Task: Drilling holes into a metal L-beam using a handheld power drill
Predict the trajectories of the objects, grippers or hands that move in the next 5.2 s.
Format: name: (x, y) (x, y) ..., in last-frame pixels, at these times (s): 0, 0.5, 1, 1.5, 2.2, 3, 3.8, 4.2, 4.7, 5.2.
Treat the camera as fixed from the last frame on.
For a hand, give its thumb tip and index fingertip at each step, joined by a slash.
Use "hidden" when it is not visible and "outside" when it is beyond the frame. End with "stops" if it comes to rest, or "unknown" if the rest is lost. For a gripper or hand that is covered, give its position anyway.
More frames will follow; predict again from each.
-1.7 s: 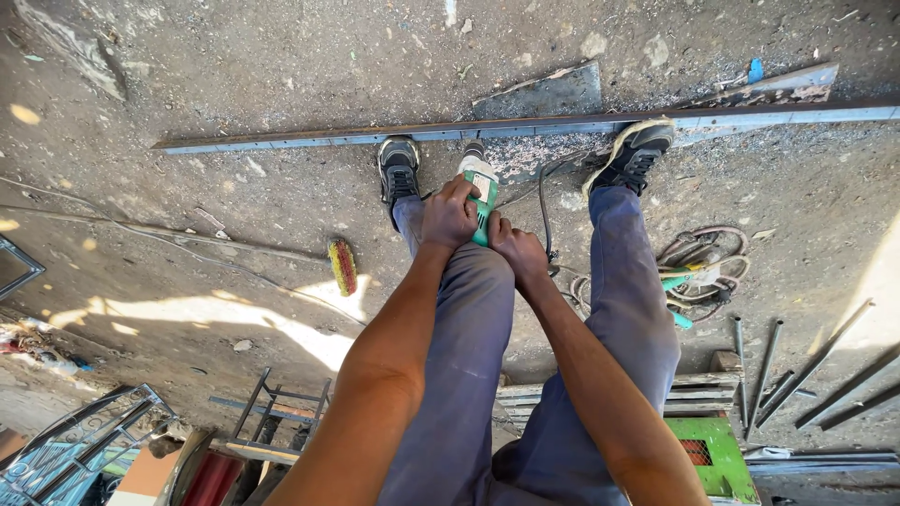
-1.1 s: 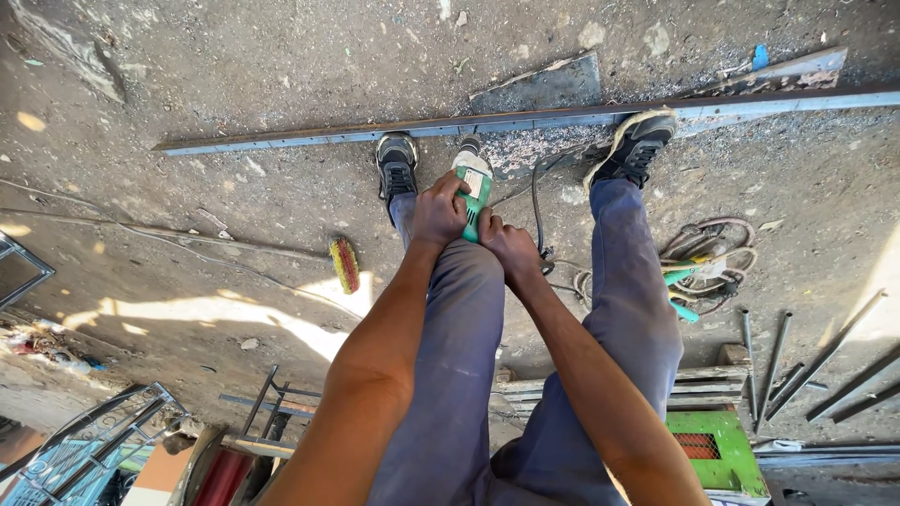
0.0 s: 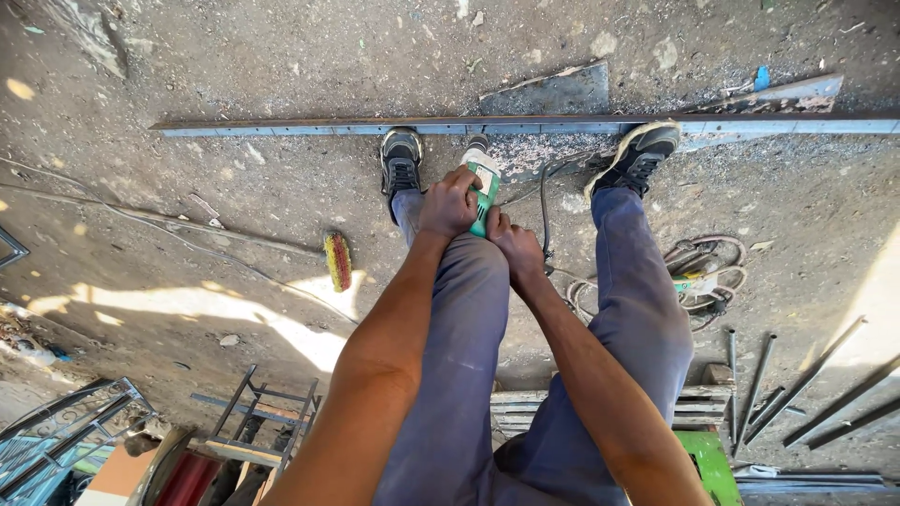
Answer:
green and silver power drill: (481, 181) (483, 182) (482, 183) (483, 182) (529, 235) (538, 201) stops
left hand: (471, 192)/(480, 189) (472, 193)/(481, 191) (471, 193)/(480, 191) (469, 174)/(477, 174) (537, 208)/(543, 217) (545, 174)/(545, 182) stops
right hand: (499, 236)/(496, 211) (503, 236)/(500, 210) (501, 234)/(500, 211) (506, 223)/(498, 206) (526, 282)/(550, 251) (545, 246)/(560, 218) stops

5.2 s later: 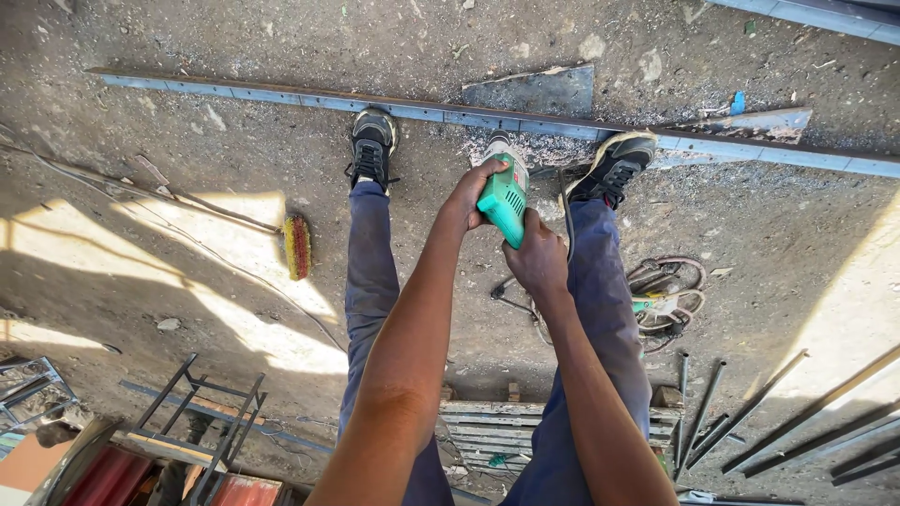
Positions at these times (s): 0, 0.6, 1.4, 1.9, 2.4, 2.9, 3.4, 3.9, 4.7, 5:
green and silver power drill: (503, 194) (502, 192) (510, 196) (509, 190) (512, 184) (511, 185) (511, 182) (510, 181) (513, 184) (507, 176)
left hand: (515, 165)/(512, 175) (515, 173)/(499, 183) (502, 186)/(498, 178) (502, 185)/(505, 177) (506, 186)/(512, 181) (508, 191)/(513, 186) (501, 184)/(509, 182) (498, 187)/(508, 182) (507, 190)/(515, 187) (490, 174)/(500, 176)
right hand: (510, 245)/(525, 219) (507, 245)/(523, 216) (506, 262)/(517, 223) (513, 254)/(521, 219) (518, 251)/(523, 216) (526, 254)/(528, 219) (521, 250)/(523, 215) (518, 252)/(521, 221) (521, 250)/(526, 222) (513, 240)/(515, 212)

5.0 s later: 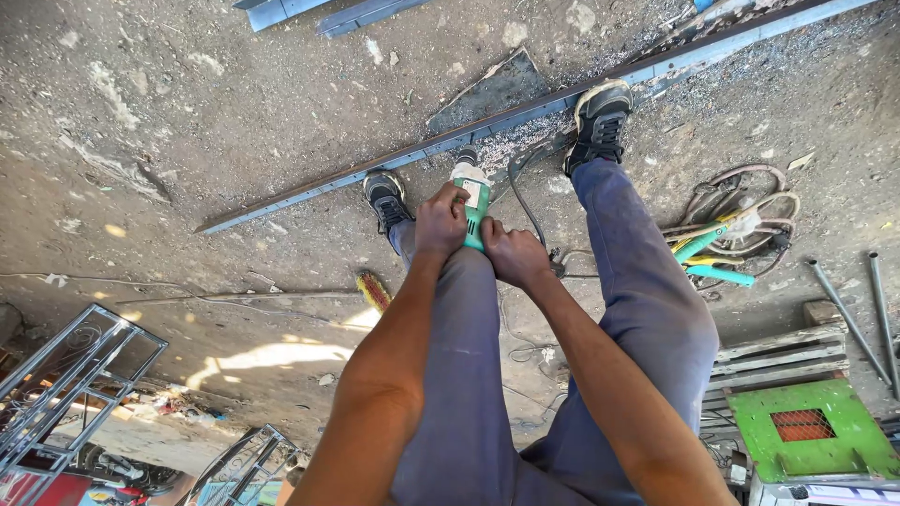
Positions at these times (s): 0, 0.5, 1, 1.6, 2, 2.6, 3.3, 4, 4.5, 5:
green and silver power drill: (471, 198) (467, 203) (468, 199) (469, 199) (473, 196) (472, 196) (473, 198) (483, 234) (487, 225) (477, 214)
left hand: (456, 204)/(466, 200) (452, 211)/(462, 207) (455, 206)/(466, 204) (455, 202)/(464, 199) (456, 198)/(466, 194) (456, 199)/(469, 194) (469, 190)/(454, 178) (516, 231)/(482, 220) (516, 212)/(492, 209) (492, 205)/(469, 198)
right hand: (499, 250)/(491, 225) (492, 255)/(485, 231) (491, 257)/(485, 231) (493, 251)/(487, 227) (496, 248)/(491, 227) (496, 247)/(491, 226) (500, 243)/(495, 224) (508, 275)/(510, 249) (509, 273)/(512, 237) (495, 267)/(502, 230)

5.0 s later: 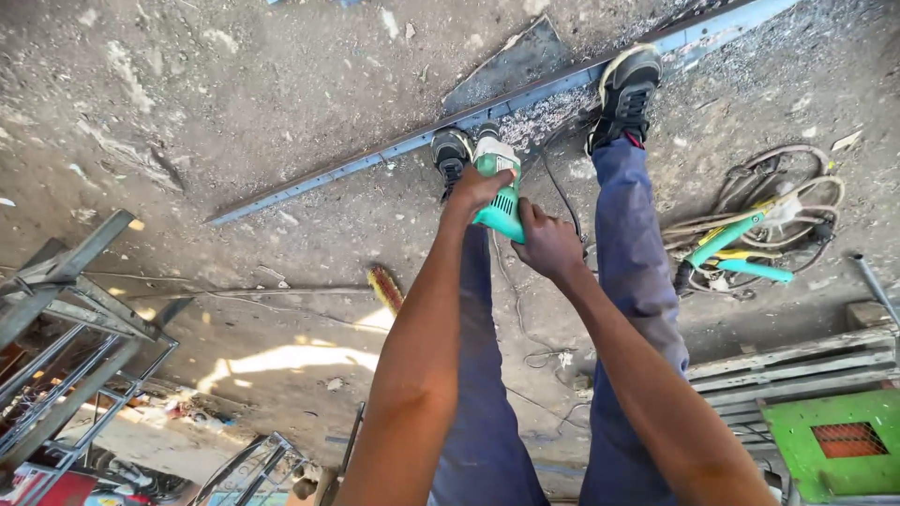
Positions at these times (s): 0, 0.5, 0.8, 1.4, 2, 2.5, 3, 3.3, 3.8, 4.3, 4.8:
left hand: (513, 176)/(488, 172) (514, 169)/(472, 165) (512, 170)/(471, 167) (518, 175)/(470, 169) (512, 172)/(473, 170) (510, 177)/(480, 175) (515, 173)/(478, 173) (512, 173)/(473, 172) (510, 172)/(468, 169) (513, 174)/(472, 172) (513, 171)/(477, 168)

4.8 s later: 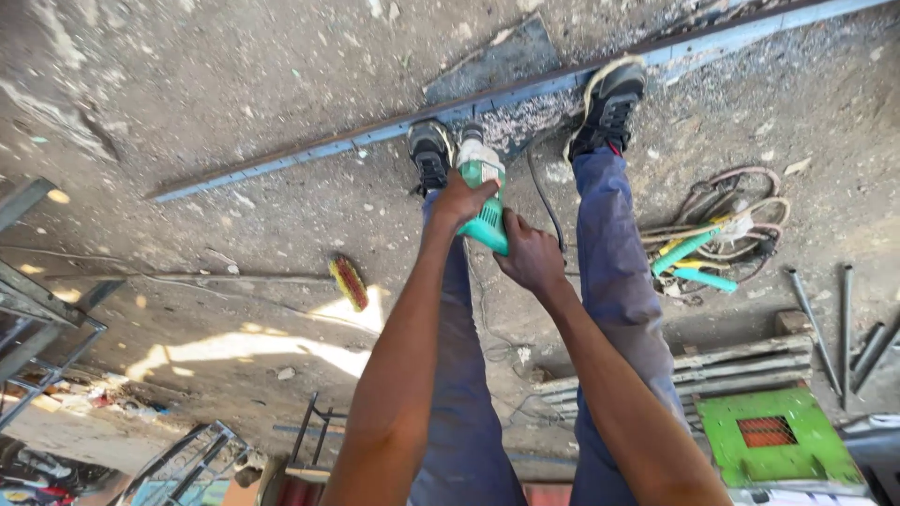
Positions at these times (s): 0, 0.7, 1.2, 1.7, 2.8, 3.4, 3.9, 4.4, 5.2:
green and silver power drill: (481, 193) (481, 193) (476, 182) (476, 183) (520, 184) (527, 177) (534, 174) stops
left hand: (496, 181)/(457, 173) (495, 181)/(456, 172) (462, 175)/(458, 173) (464, 196)/(470, 191) (536, 176)/(502, 151) (558, 175)/(514, 146) (569, 176)/(520, 145) (531, 163)/(515, 145) (533, 182)/(534, 177)
right hand: (498, 251)/(505, 214) (496, 254)/(506, 214) (488, 235)/(496, 204) (507, 224)/(499, 198) (531, 245)/(544, 202) (528, 235)/(547, 196) (544, 236)/(556, 194) (540, 234)/(551, 192) (568, 229)/(564, 198)

